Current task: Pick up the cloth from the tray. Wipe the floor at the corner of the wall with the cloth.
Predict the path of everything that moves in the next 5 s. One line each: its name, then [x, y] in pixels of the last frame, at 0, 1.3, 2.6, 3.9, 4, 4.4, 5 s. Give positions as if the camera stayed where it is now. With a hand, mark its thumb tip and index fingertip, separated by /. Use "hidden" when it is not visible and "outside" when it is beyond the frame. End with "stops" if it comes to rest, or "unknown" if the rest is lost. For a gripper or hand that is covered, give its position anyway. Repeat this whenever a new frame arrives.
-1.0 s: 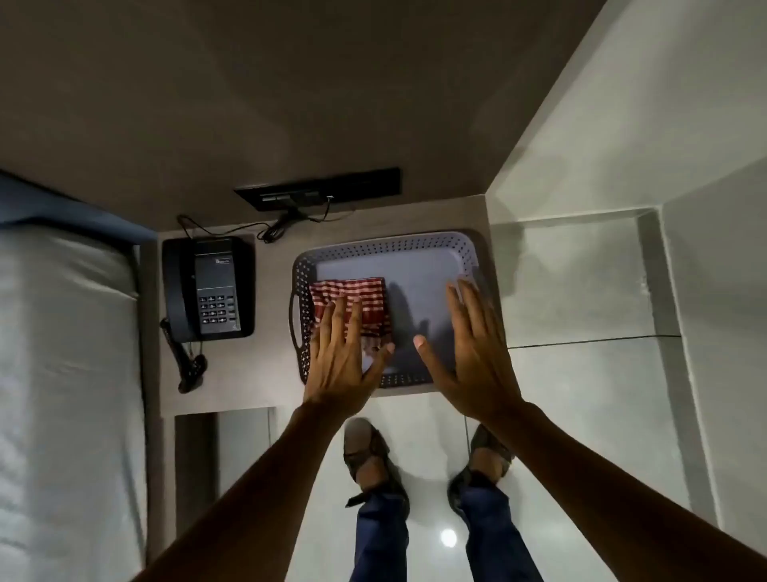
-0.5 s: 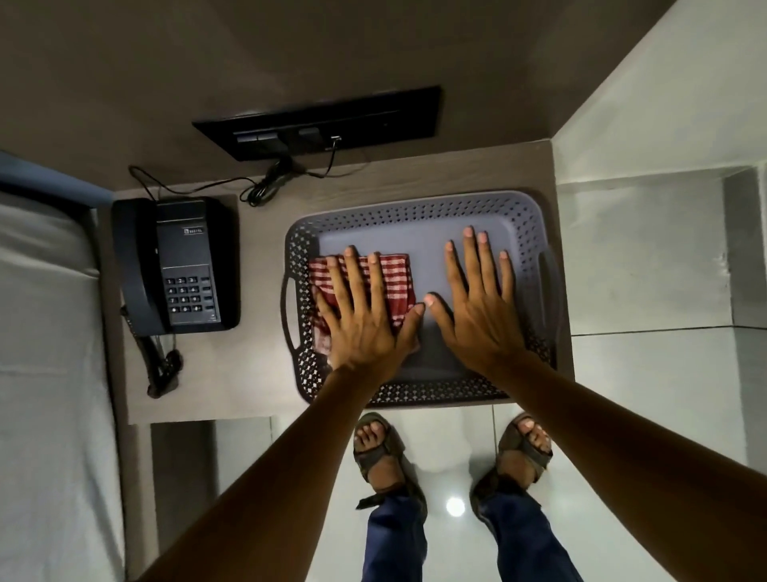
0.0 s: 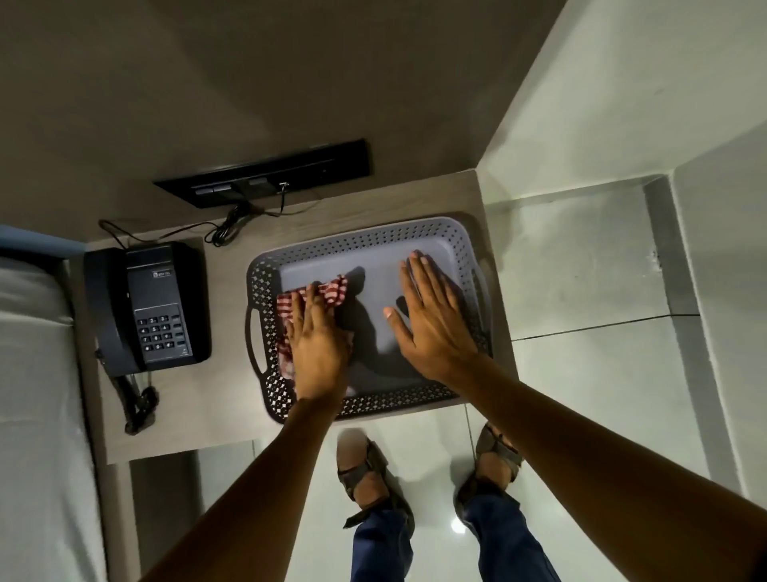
red and white checkered cloth: [312, 319] [719, 291] [638, 267] [643, 274] [640, 271] [648, 279] [640, 271]
left hand: [342, 327]/[317, 290] [686, 278]/[690, 280] [664, 277]/[656, 256] [664, 290]/[663, 267] [661, 285]/[656, 263] [675, 297]/[664, 274] [661, 288]/[658, 266]
right hand: [390, 307]/[409, 261] [747, 336]/outside [676, 357]/[681, 328] unknown

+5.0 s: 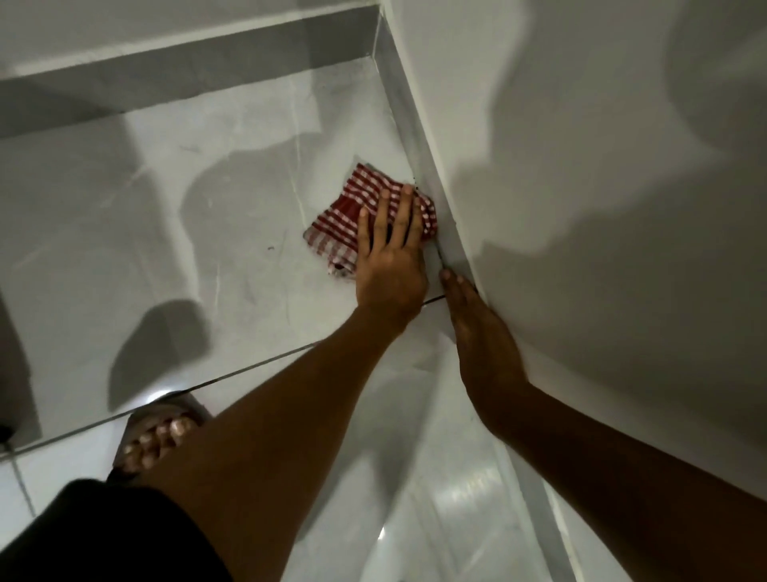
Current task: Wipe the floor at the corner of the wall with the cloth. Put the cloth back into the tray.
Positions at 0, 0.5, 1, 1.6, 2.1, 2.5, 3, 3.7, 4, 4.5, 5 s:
red and white checkered cloth: [369, 217] [356, 188] [366, 207] [373, 231] [363, 204] [353, 176] [373, 230] outside hidden hidden hidden
left hand: [419, 246]/[412, 204] [405, 220]/[402, 172] [412, 243]/[410, 199] [424, 268]/[422, 225] [409, 247]/[412, 201] [394, 216]/[405, 167] [434, 273]/[435, 256] outside/[256, 548] unknown
right hand: [447, 331]/[470, 274] [408, 364]/[450, 276] [394, 357]/[449, 274] [394, 355]/[442, 279] [394, 354]/[445, 278] [396, 353]/[451, 272] [400, 359]/[445, 295] outside/[512, 474] unknown

